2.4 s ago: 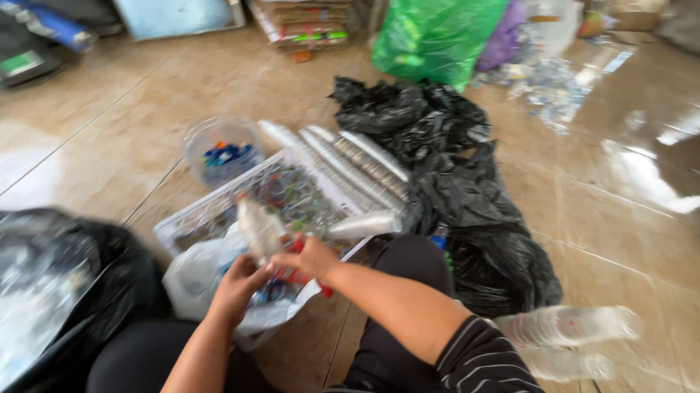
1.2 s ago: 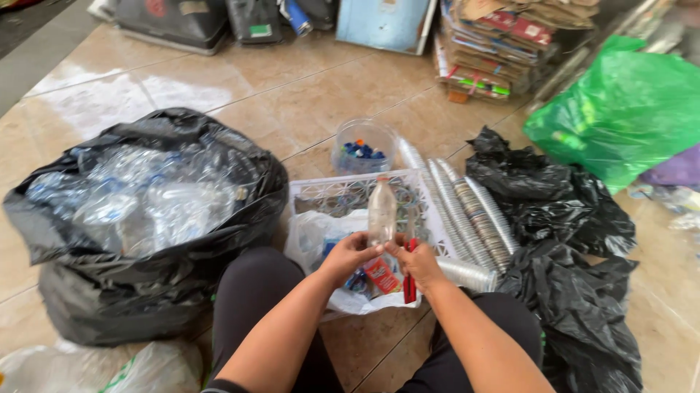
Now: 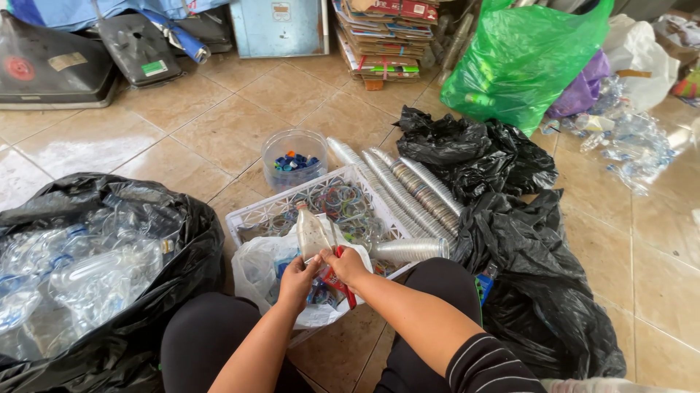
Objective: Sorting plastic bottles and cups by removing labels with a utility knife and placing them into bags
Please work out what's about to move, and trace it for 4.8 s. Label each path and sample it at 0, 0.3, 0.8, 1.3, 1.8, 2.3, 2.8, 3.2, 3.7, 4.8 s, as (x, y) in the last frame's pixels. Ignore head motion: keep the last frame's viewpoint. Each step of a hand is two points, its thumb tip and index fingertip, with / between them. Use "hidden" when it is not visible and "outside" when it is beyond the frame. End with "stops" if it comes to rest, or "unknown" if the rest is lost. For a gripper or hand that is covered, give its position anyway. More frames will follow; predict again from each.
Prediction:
small clear plastic bottle: (313, 233) (314, 234) (313, 235) (309, 240) (311, 233) (313, 232) (314, 230) (316, 230) (319, 235) (319, 255)
red utility knife: (342, 270) (343, 271) (345, 271) (341, 269) (347, 263) (345, 263) (349, 265) (349, 266) (355, 261) (350, 254)

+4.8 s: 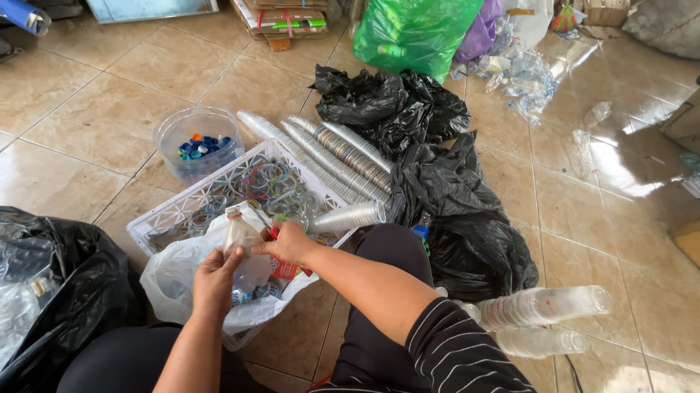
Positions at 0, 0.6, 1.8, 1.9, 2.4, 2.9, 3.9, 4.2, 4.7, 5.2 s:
small clear plastic bottle: (246, 249) (250, 251) (253, 262) (254, 265) (257, 263) (254, 250) (267, 238) (231, 228) outside outside
red utility knife: (281, 239) (286, 243) (285, 241) (285, 241) (282, 236) (288, 239) (296, 227) (296, 227) (303, 237) (313, 236)
left hand: (241, 248)/(240, 247) (242, 245)/(236, 239) (240, 253)/(241, 246) (242, 255)/(242, 248) (244, 254)/(244, 248) (241, 253)/(235, 252) (258, 241)/(251, 239) (221, 240)/(216, 238) outside (203, 242)/(205, 248)
right hand: (252, 251)/(260, 245) (253, 247)/(261, 237) (254, 250)/(257, 244) (256, 250)/(256, 243) (257, 249)/(259, 245) (252, 235)/(257, 229) (268, 229)/(273, 224) (264, 215)/(269, 214) (277, 212)/(270, 215) (283, 223)/(290, 225)

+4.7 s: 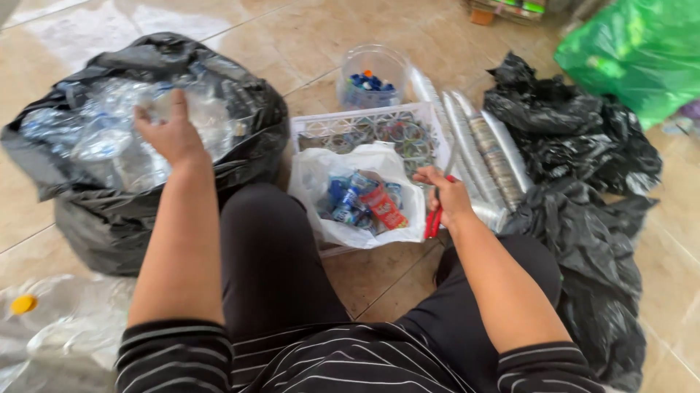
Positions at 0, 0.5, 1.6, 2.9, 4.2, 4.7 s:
small clear plastic bottle: (170, 109) (197, 100) stops
red utility knife: (440, 204) (443, 210) (424, 198) (436, 186) (516, 299) (516, 295)
large Pocari Sweat bottle: (543, 272) (543, 272) (543, 272) (543, 272) (516, 284) (531, 287)
left hand: (182, 87)/(137, 103) (359, 161)/(356, 168) (374, 195)/(369, 178) (360, 174)/(363, 176) unknown
right hand: (431, 171)/(422, 170) (425, 183)/(428, 189) (407, 193)/(411, 200) (458, 157)/(453, 152) (504, 294)/(517, 301) (505, 287)/(536, 307)

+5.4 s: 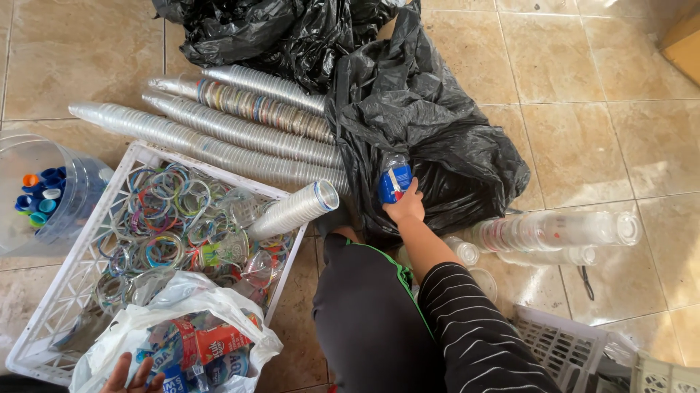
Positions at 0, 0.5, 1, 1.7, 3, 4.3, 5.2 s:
red utility knife: (398, 195) (435, 197) (499, 223) outside (190, 273) (152, 259) (177, 289)
large Pocari Sweat bottle: (395, 181) (406, 197) (423, 179) outside outside outside outside
white bottle cap: hidden (443, 235) (483, 243) outside (134, 309) (130, 282) (149, 307)
left hand: (105, 354)/(118, 341) outside/(110, 377) outside outside outside outside outside
right hand: (385, 208)/(417, 179) (416, 207)/(438, 182) (479, 184)/(479, 203) outside (120, 289)/(167, 273) (89, 288)/(149, 262) (124, 302)/(175, 306)

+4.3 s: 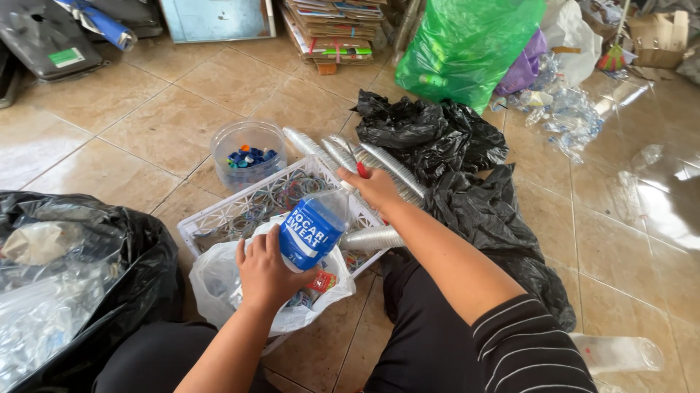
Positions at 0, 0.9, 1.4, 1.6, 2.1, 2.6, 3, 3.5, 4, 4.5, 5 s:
red utility knife: (366, 178) (370, 196) (367, 190) (364, 188) (362, 190) (369, 197) stops
large Pocari Sweat bottle: (303, 242) (302, 252) (308, 252) (310, 256) (299, 257) (294, 263) (295, 260) (295, 264) (296, 267) (296, 270) (297, 261)
white bottle cap: (348, 183) (352, 198) (352, 198) (349, 197) (341, 200) stops
left hand: (320, 273)/(275, 226) (316, 276)/(282, 229) (314, 282)/(281, 236) (311, 284)/(281, 246) (305, 284)/(274, 245) (303, 285)/(273, 245) (301, 283)/(271, 243) (296, 287)/(271, 250) (297, 289)/(271, 251) (296, 294)/(271, 254) (294, 292)/(265, 252)
right hand: (342, 171)/(355, 183) (345, 188)/(362, 205) (348, 190)/(358, 201) (346, 190)/(353, 200) (339, 189)/(346, 193) (343, 201)/(342, 184) (338, 197)/(343, 200) (342, 200)/(338, 196) (340, 206)/(340, 197) (342, 212)/(340, 201) (343, 206)/(338, 193)

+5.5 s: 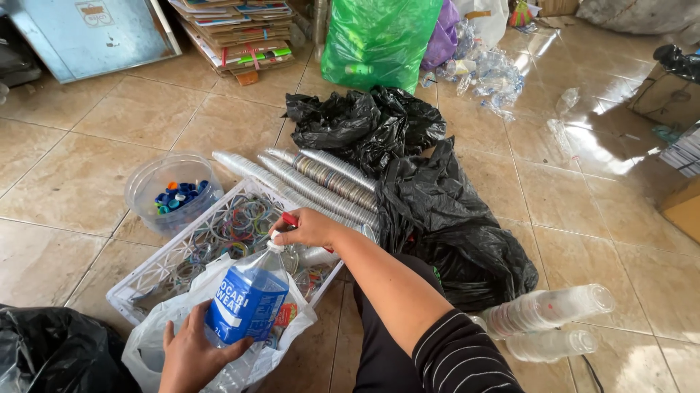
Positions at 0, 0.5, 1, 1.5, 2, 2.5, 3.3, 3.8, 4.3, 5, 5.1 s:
red utility knife: (299, 225) (297, 239) (231, 180) (287, 251) (272, 292) (260, 295) (261, 294) (263, 310) (265, 315) (254, 308) (255, 306)
large Pocari Sweat bottle: (243, 317) (204, 300) (197, 304) (204, 293) (210, 287) (221, 284) (218, 284) (196, 281) (182, 283) (195, 291) (196, 290)
white bottle cap: (276, 239) (276, 245) (183, 183) hidden hidden hidden hidden hidden hidden hidden hidden
left hand: (250, 344)/(210, 307) (214, 309)/(177, 307) (208, 300)/(172, 314) (211, 295)/(177, 308) (219, 294)/(187, 299) (238, 296)/(198, 292) (238, 298)/(192, 292) (221, 295)/(171, 297) (201, 294)/(156, 301) (204, 290)/(172, 304) (203, 291)/(173, 304)
right hand: (277, 243)/(273, 235) (269, 237)/(278, 237) (199, 166)/(218, 172) (262, 246)/(266, 239) (252, 282)/(245, 260) (251, 277)/(234, 266) (253, 273)/(236, 263) (250, 290)/(234, 282) (256, 303)/(242, 294) (250, 316)/(239, 289) (251, 316)/(239, 288)

